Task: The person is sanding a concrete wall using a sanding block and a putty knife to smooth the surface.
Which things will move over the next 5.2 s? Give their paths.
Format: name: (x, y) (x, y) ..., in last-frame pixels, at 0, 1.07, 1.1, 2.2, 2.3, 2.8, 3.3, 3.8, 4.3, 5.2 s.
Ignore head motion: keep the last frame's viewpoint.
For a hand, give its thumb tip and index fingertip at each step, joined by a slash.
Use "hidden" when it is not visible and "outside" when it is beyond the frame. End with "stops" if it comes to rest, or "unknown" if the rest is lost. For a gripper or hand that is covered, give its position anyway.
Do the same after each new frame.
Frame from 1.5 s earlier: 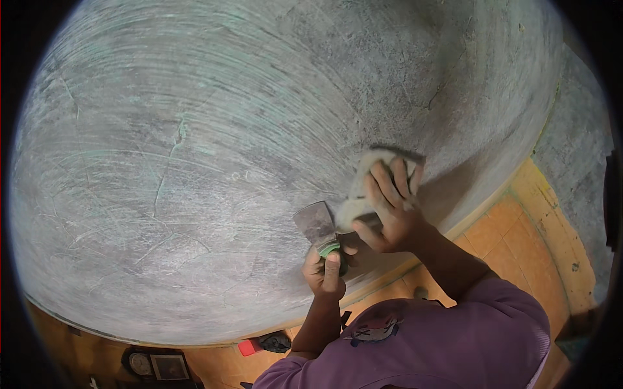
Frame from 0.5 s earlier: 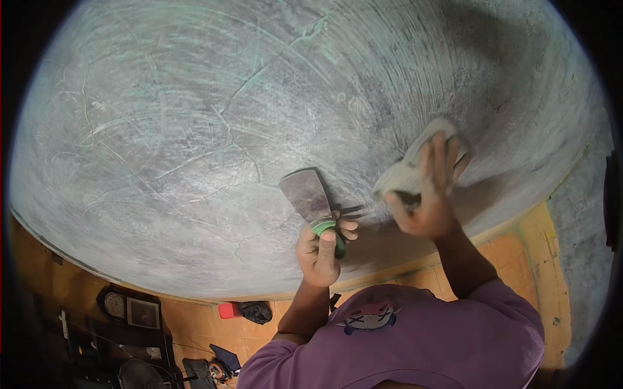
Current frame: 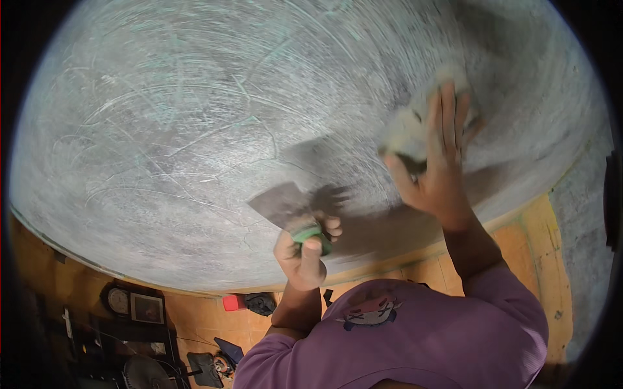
putty knife with green handle: (297, 223) (357, 187) (356, 185) (384, 178) (391, 179) (407, 173) (422, 163) (429, 168) (427, 167) (438, 173)
folded sandpaper sheet: (428, 124) (427, 148) (423, 157) (502, 128) (467, 134) (458, 152) (488, 152) (505, 143) (517, 129) (526, 116)
left hand: (312, 243)/(317, 212) (361, 205)/(370, 192) (362, 205)/(370, 192) (390, 196)/(395, 184) (396, 195)/(399, 183) (414, 189)/(414, 178) (431, 176)/(427, 163) (436, 178)/(432, 168) (438, 178)/(429, 166) (448, 188)/(442, 177)
right hand: (387, 163)/(413, 103) (419, 170)/(466, 121) (416, 178)/(455, 130) (476, 149)/(497, 122) (452, 160)/(472, 125) (445, 174)/(456, 136) (478, 169)/(485, 138) (493, 159)/(502, 132) (506, 147)/(511, 120) (506, 138)/(522, 110)

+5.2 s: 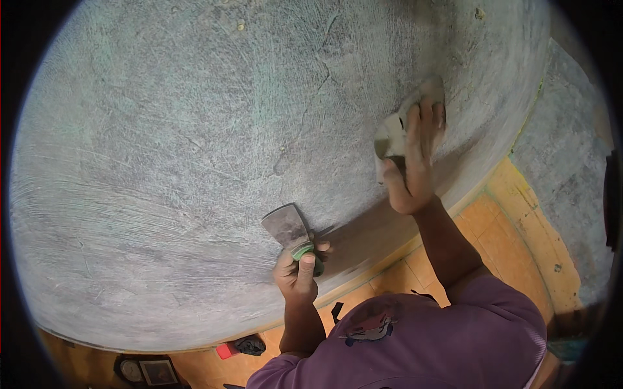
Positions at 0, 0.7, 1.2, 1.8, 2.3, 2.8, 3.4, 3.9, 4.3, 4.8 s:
putty knife with green handle: (297, 241) (299, 285) (273, 239) (281, 235) (297, 258) (291, 250) (276, 250) (280, 255) (280, 257) (282, 264)
folded sandpaper sheet: (407, 124) (283, 201) (304, 213) (301, 223) (276, 235) (221, 266) (221, 267) (226, 267) (225, 270) (245, 276)
left hand: (308, 257)/(309, 239) (315, 295)/(309, 269) (282, 256)/(286, 238) (286, 258)/(282, 235) (284, 247)/(249, 254) (246, 263)/(190, 277) (254, 263)/(194, 276) (259, 256)/(207, 276) (254, 260)/(203, 282) (275, 263)/(223, 280)
right hand: (381, 168)/(398, 119) (293, 236)/(274, 200) (329, 261)/(306, 248) (322, 261)/(287, 219) (344, 277)/(316, 261) (323, 273)/(313, 263) (305, 264)/(290, 273) (310, 265)/(293, 277) (311, 265)/(294, 278) (315, 274)/(297, 282)

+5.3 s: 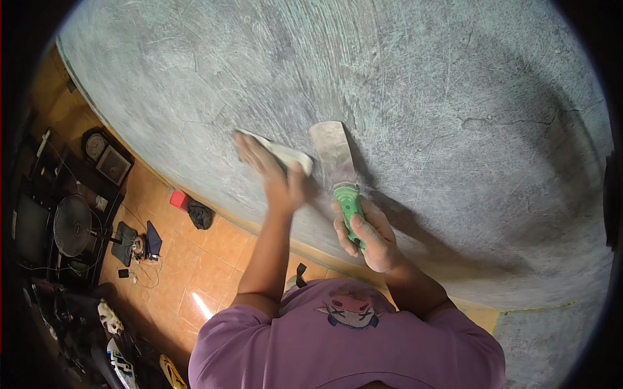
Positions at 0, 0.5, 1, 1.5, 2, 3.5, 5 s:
putty knife with green handle: (343, 182) (320, 179) (282, 171) (267, 165) (266, 163) (264, 167) (202, 154)
folded sandpaper sheet: (277, 155) (259, 139) (245, 138) (237, 152) (215, 129) (234, 144) (174, 116)
left hand: (307, 166)/(256, 135) (285, 151)/(233, 127) (277, 155)/(227, 129) (261, 165)/(220, 139) (239, 139)/(197, 118) (259, 157)/(217, 129) (186, 123)/(161, 111)
right hand: (353, 217)/(332, 206) (331, 211)/(312, 203) (295, 201)/(278, 193) (276, 191)/(262, 184) (274, 191)/(262, 184) (274, 193)/(260, 186) (199, 175)/(199, 172)

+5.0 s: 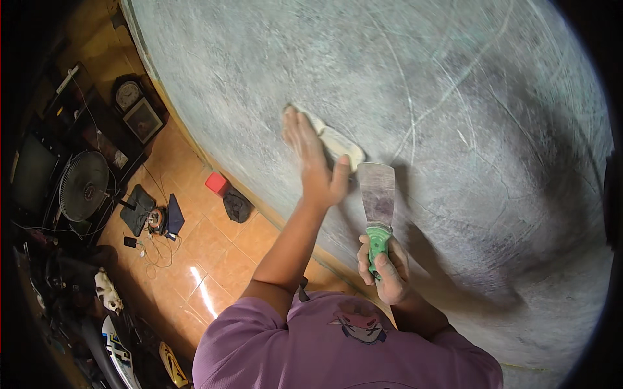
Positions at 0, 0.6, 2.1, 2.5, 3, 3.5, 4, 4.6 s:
putty knife with green handle: (378, 223) (363, 209) (349, 204) (346, 202) (343, 199) (331, 195) (333, 185) (306, 174)
folded sandpaper sheet: (329, 139) (344, 123) (310, 137) (305, 141) (293, 125) (275, 114) (290, 110) (272, 130)
left hand: (348, 160)/(303, 118) (362, 155)/(315, 99) (329, 151)/(290, 112) (327, 153)/(286, 114) (312, 139)/(269, 106) (294, 128)/(253, 101) (306, 130)/(262, 95) (290, 142)/(256, 111)
right hand: (381, 256)/(360, 238) (359, 243)/(341, 222) (346, 237)/(329, 218) (343, 235)/(325, 217) (340, 233)/(324, 214) (331, 229)/(314, 211) (337, 216)/(318, 202) (307, 200)/(292, 189)

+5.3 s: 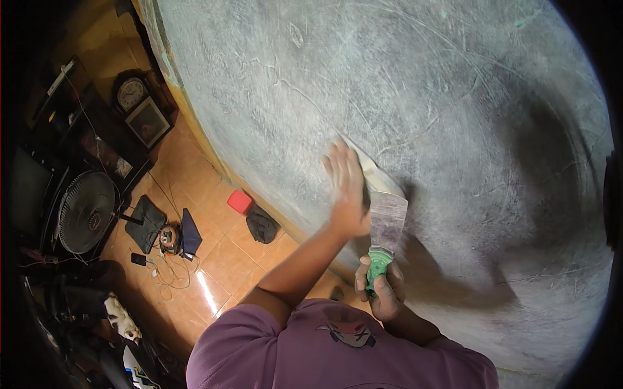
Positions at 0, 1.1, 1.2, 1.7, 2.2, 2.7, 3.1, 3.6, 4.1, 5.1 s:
putty knife with green handle: (382, 248) (344, 222) (342, 219) (338, 212) (320, 190) (275, 170) (253, 161) (236, 159) (222, 154) (213, 151)
folded sandpaper sheet: (370, 172) (301, 143) (316, 132) (303, 137) (291, 137) (269, 132) (258, 125) (232, 116) stops
left hand: (378, 191)/(342, 149) (329, 167)/(291, 135) (331, 150)/(288, 117) (317, 147)/(273, 124) (297, 143)/(263, 122) (283, 134)/(246, 119) (264, 128)/(238, 114) (243, 119)/(219, 109) (236, 116)/(218, 109) (237, 116)/(222, 106)
right hand: (382, 278)/(363, 259) (347, 254)/(332, 236) (342, 251)/(328, 234) (343, 241)/(327, 228) (328, 217)/(312, 208) (279, 192)/(267, 185) (252, 180)/(246, 174) (234, 174)/(232, 169) (218, 168)/(218, 165) (207, 166)/(206, 162)

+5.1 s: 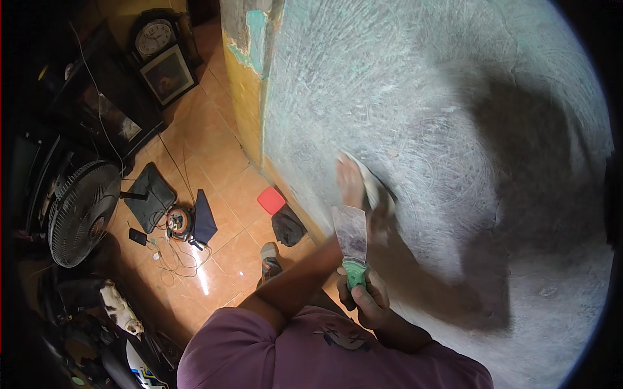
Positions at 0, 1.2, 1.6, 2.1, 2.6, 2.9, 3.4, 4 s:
putty knife with green handle: (354, 259) (347, 269) (366, 291) (435, 307) (472, 326) (459, 338) (441, 371) outside
folded sandpaper sheet: (364, 180) (361, 172) (373, 193) (409, 236) (449, 316) (443, 354) (434, 369) outside
left hand: (374, 191)/(346, 156) (375, 195)/(345, 155) (375, 201)/(361, 174) (402, 235)/(404, 224) (444, 321)/(450, 309) (437, 358)/(442, 350) (437, 371)/(442, 368) outside
right hand: (357, 291)/(339, 267) (354, 298)/(337, 278) (374, 320)/(354, 300) (430, 333)/(416, 313) (460, 348)/(456, 329) (441, 349)/(448, 337) (427, 372)/(429, 369) outside

